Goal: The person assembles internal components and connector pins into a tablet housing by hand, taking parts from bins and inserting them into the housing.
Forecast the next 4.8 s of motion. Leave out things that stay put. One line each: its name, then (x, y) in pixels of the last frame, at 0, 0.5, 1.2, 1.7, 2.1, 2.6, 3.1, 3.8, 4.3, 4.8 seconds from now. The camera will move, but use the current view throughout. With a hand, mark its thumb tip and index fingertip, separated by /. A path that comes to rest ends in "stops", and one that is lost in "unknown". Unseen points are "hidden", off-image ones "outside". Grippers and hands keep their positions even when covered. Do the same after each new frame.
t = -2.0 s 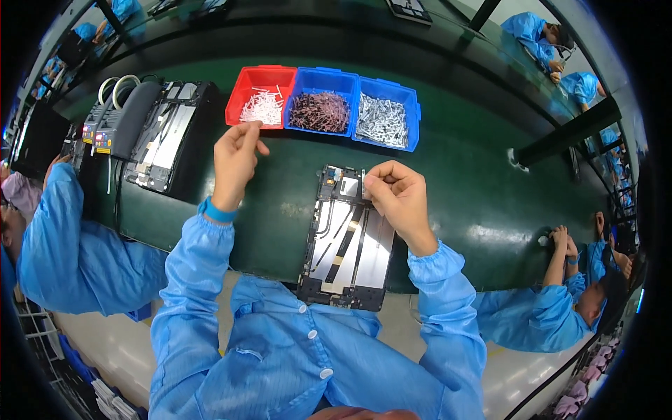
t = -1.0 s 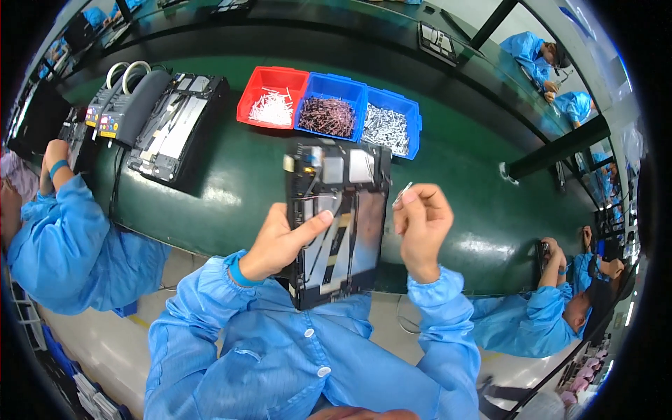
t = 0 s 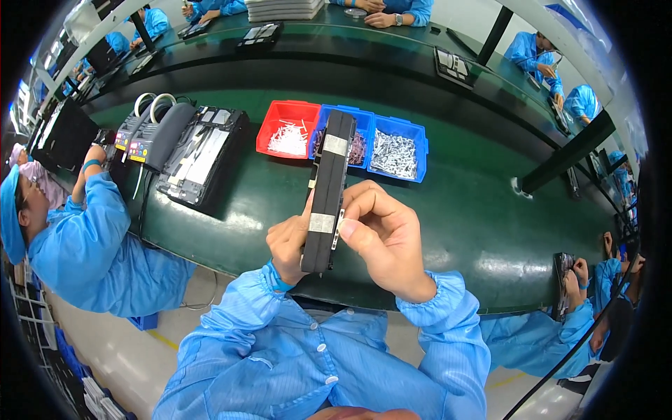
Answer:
black tablet housing with silver interior: (329, 192) (331, 195) (331, 195) (335, 198) (343, 200) (322, 184) (335, 223) (343, 244) (351, 229) (343, 230)
small silver strip part: (337, 229) (338, 233) (341, 233) (345, 238) (358, 237) (324, 218) hidden hidden hidden hidden
left hand: (325, 227)/(316, 194) (329, 231)/(317, 222) (324, 230)/(319, 231) (325, 232)/(324, 227) (337, 238)/(329, 195) (325, 227)/(316, 200) (316, 208)/(330, 207) (323, 216)/(335, 224) (293, 222)/(315, 228) (278, 220)/(297, 226)
right hand: (341, 227)/(344, 226) (341, 229)/(347, 232) (346, 227)/(347, 225) (349, 224)/(353, 214) (357, 232)/(361, 198) (398, 206)/(395, 178) (410, 236)/(392, 217) (382, 239)/(374, 225) (371, 262)/(383, 237) (360, 265)/(360, 245)

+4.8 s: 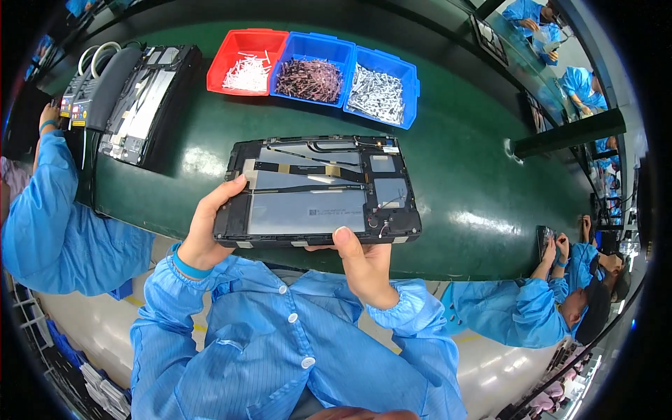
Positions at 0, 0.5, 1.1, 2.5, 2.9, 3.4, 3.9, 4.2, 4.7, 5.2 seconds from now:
black tablet housing with silver interior: (317, 191) (140, 95) stops
thin dark connector pin: hidden hidden hidden hidden (286, 65) (335, 157) (336, 166) (337, 163) (340, 164) (329, 157)
left hand: (237, 175)/(261, 180) (103, 145)/(116, 127) (100, 133)/(119, 128) (295, 82)/(294, 72) (282, 74)/(281, 66) (318, 154)/(322, 147) (325, 168)/(331, 160) (330, 165)/(336, 156) (328, 162)/(331, 156) (312, 150)/(314, 147)
right hand: (338, 233)/(337, 207) (352, 199)/(349, 192) (349, 204)/(346, 195) (356, 150)/(362, 165) (355, 151)/(361, 165) (338, 167)/(344, 150) (338, 172)/(344, 169) (339, 171)/(345, 168) (345, 174)/(350, 170) (487, 126)/(487, 124)

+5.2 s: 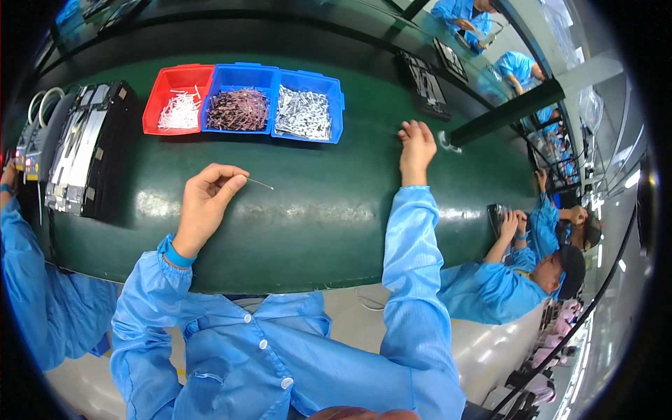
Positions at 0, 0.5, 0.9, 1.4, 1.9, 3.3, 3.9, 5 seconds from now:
thin dark connector pin: (259, 183) (270, 186) (267, 189) (309, 224) (290, 222) (243, 217) (239, 207) (236, 208)
black tablet housing with silver interior: (424, 85) (414, 75) (398, 113) (338, 231) (305, 240) (278, 242) stops
left hand: (242, 179)/(244, 176) (256, 187)/(256, 183) (255, 188)/(256, 184) (297, 228)/(301, 223) (285, 231)/(285, 223) (232, 224)/(231, 206) (232, 208)/(229, 207) (230, 209)/(226, 210)
right hand: (413, 120)/(414, 118) (425, 97)/(423, 100) (402, 150)/(390, 144) (344, 316)/(317, 297) (336, 187)/(345, 177) (254, 224)/(253, 217) (252, 213)/(252, 208) (249, 215)/(253, 213)

